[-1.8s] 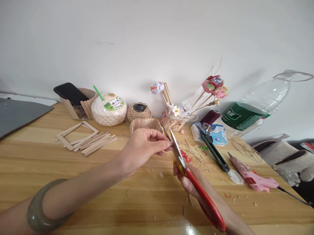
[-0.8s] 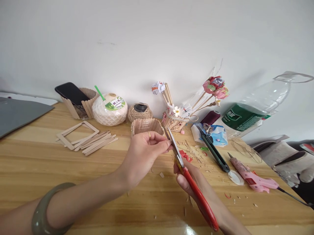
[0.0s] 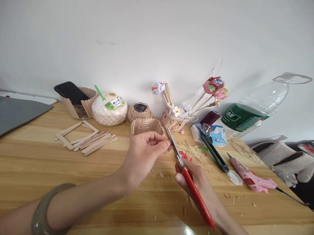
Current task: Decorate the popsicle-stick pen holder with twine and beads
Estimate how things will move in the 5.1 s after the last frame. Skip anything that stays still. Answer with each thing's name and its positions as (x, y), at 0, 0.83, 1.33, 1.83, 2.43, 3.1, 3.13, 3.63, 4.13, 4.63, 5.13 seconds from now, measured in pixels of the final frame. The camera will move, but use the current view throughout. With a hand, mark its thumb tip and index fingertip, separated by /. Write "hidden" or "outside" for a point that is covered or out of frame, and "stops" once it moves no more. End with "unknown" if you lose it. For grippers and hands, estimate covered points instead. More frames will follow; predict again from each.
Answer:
red and yellow scissors: (184, 171) (185, 170) (190, 173) (189, 173) (189, 175) (193, 174) (193, 174) (191, 176) (191, 176) (189, 175) (189, 174)
right hand: (172, 173)/(183, 179) (176, 173)/(176, 176) (182, 178)/(182, 180) (181, 177)/(185, 181) (181, 178)/(186, 182) (186, 178)/(188, 183) (185, 179)/(187, 183) (183, 181)/(186, 184) (179, 179)/(189, 183) (178, 178)/(187, 183) (174, 174)/(190, 183)

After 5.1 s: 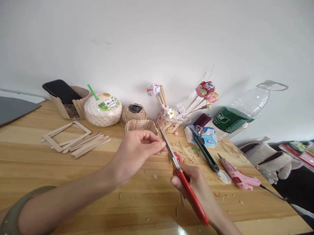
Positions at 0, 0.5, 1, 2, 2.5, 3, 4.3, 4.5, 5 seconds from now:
red and yellow scissors: (181, 174) (183, 159) (194, 168) stops
popsicle-stick pen holder: (141, 127) (141, 127) (141, 127) (145, 135) (151, 143) (151, 143) (152, 148) stops
tiny wooden sliver: (166, 144) (166, 144) (170, 151) (159, 145) (154, 147) (153, 148) (154, 152) stops
left hand: (166, 143)/(164, 146) (168, 143)/(164, 145) (171, 147)/(169, 151) (138, 144)/(135, 147) (143, 147)/(146, 145) (144, 148)/(145, 145) (154, 149)/(156, 141) (154, 149)/(156, 142) (151, 150)/(153, 146)
right hand: (167, 174)/(183, 183) (185, 162)/(188, 163) (173, 156)/(168, 153) (164, 146)/(161, 148) (159, 153)/(156, 149) (164, 154)/(155, 153) (162, 153)/(159, 153) (158, 154)/(156, 154) (159, 153)/(156, 156)

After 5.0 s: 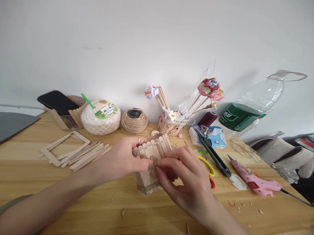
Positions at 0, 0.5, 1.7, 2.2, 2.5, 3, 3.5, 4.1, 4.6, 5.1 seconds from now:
popsicle-stick pen holder: (153, 163) (153, 153) (165, 146) (208, 150) (226, 158) (236, 164) (233, 163) (232, 162) (235, 163) (219, 154)
pink hot glue gun: (256, 183) (256, 183) (256, 183) (255, 181) outside outside (302, 193) (303, 196) (307, 199) (280, 172)
left hand: (152, 163)/(154, 157) (148, 160)/(152, 150) (162, 152)/(158, 139) (212, 154)/(201, 141) (231, 160)/(218, 149) (238, 166)/(233, 156) (233, 163)/(230, 157) (233, 163)/(228, 156) (238, 166)/(234, 158) (220, 153)/(214, 141)
right hand: (160, 165)/(157, 169) (161, 162)/(159, 166) (282, 183)/(259, 168) (268, 189)/(253, 175) (303, 189)/(289, 168) (299, 195)/(292, 203) (282, 192)/(284, 199) (285, 195)/(288, 202) (296, 196)/(288, 201) (270, 179)/(262, 168)

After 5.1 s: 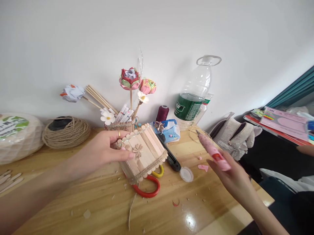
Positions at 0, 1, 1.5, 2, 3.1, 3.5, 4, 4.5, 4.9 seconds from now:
popsicle-stick pen holder: (142, 153) (34, 165) (43, 162) (40, 165) (28, 172) (13, 175) (26, 177) (29, 177) (26, 180)
pink hot glue gun: (214, 153) (190, 163) stops
left hand: (138, 153)/(142, 139) (19, 168)/(44, 150) (32, 166)/(53, 151) (29, 168)/(52, 153) (16, 181)/(43, 158) (8, 180)/(32, 160) (24, 178)/(43, 162) (22, 181)/(37, 166) (16, 180)/(34, 166)
right hand: (208, 161)/(204, 152) (99, 193)/(92, 200) (75, 204)/(73, 210) (64, 204)/(65, 214) (35, 176)/(24, 175) (34, 177)/(19, 179) (36, 185)/(31, 185) (43, 180)/(35, 164) (46, 176)/(44, 160)

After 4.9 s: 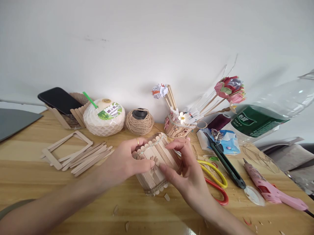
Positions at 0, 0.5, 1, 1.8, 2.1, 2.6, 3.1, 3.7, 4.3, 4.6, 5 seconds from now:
tiny wooden sliver: hidden hidden hidden hidden hidden hidden hidden (175, 174) (160, 164) (159, 164) hidden
left hand: (155, 162)/(157, 153) (157, 167)/(161, 154) (155, 168)/(161, 155) (155, 169)/(167, 150) (153, 167)/(162, 152) (151, 154)/(156, 146) (155, 147)/(159, 145) (153, 175)/(160, 150) (149, 172)/(162, 150) (149, 171)/(162, 151) (155, 167)/(159, 148)
right hand: (164, 164)/(166, 150) (162, 164)/(165, 153) (163, 166)/(163, 152) (164, 166)/(168, 148) (170, 164)/(175, 138) (202, 173)/(201, 183) (177, 179)/(176, 186) (177, 171)/(178, 178) (165, 162)/(161, 165) (165, 163)/(160, 165) (165, 162)/(164, 165)

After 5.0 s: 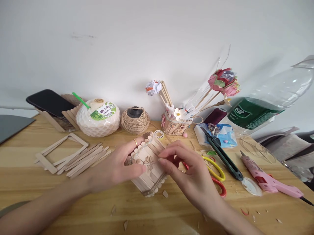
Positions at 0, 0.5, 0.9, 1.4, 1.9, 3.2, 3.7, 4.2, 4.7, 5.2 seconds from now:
popsicle-stick pen holder: (150, 164) (148, 166) (148, 168) (148, 167) (148, 167) (148, 167) (147, 168) (146, 168) stops
left hand: (149, 165)/(154, 145) (149, 170)/(142, 171) (149, 165)/(135, 171) (147, 169)/(136, 172) (148, 163)/(134, 171) (146, 169)/(138, 170) (145, 171)/(136, 169) (145, 174)/(136, 172) (145, 162)/(132, 172) (151, 156)/(133, 166)
right hand: (160, 159)/(159, 163) (157, 162)/(163, 165) (157, 164)/(163, 165) (156, 164)/(163, 165) (157, 162)/(164, 166) (162, 166)/(158, 164) (155, 170)/(152, 171) (156, 172)/(151, 177) (154, 172)/(152, 181) (156, 171)/(149, 175)

